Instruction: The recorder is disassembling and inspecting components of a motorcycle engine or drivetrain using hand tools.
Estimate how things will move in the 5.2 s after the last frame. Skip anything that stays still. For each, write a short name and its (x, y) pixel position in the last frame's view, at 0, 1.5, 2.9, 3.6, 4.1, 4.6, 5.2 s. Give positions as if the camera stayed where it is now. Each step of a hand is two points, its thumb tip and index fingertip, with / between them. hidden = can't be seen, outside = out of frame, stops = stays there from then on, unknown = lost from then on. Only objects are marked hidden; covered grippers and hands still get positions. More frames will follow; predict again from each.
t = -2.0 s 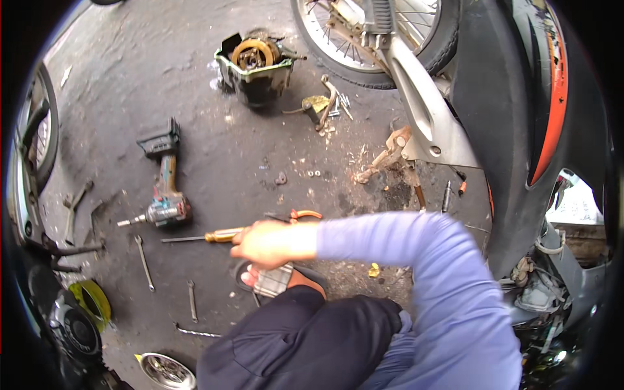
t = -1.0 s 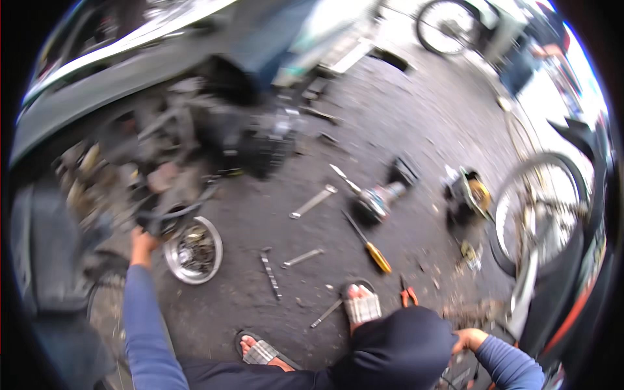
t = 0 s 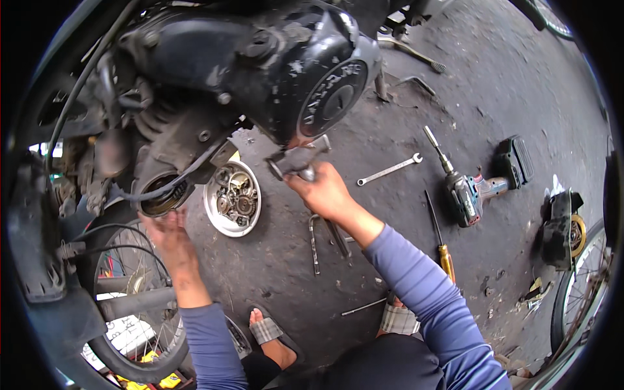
steel-handled hammer: (310, 175) (281, 193) (292, 172) (419, 288) (427, 281) (418, 273) (495, 272)
left hand: (167, 208)/(145, 196) (158, 210)/(141, 177) (175, 208)/(146, 176) (114, 199)/(104, 157) (132, 180)/(121, 145) (134, 177)/(130, 156) (424, 289)/(424, 278)
right hand: (289, 180)/(296, 176) (264, 142)/(265, 140) (269, 154)/(278, 147) (409, 298)/(420, 294) (425, 292)/(434, 279) (422, 291)/(428, 277) (491, 265)/(496, 274)

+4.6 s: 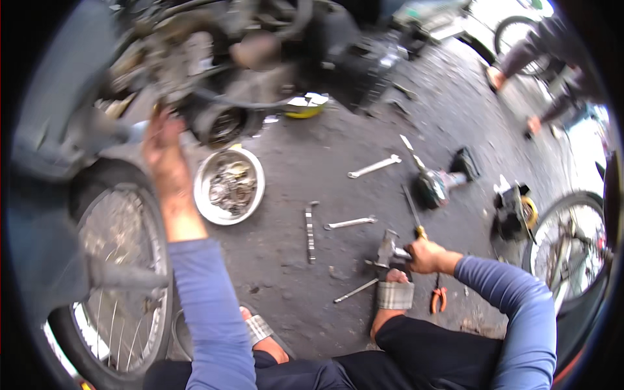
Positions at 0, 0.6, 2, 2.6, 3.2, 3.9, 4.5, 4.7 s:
steel-handled hammer: (402, 253) (463, 253) (459, 255) (458, 254) (460, 253) (411, 192) (363, 151) (361, 149)
L-shaped socket wrench: (310, 231) (310, 231) (339, 200) (332, 193) (330, 169) (339, 116) (343, 113) (344, 113)
left hand: (173, 117)/(165, 101) (412, 261)/(409, 254) (341, 202)/(333, 207) (337, 197)/(328, 169) (318, 159)/(338, 158) (327, 109)/(327, 111) (323, 102)/(324, 103) (323, 103)/(325, 104)
right hand: (408, 267)/(410, 257) (459, 247)/(464, 255) (454, 254)/(466, 253) (456, 250)/(465, 251) (457, 248)/(466, 250) (408, 186)/(411, 190) (361, 132)/(361, 139) (355, 133)/(356, 139)

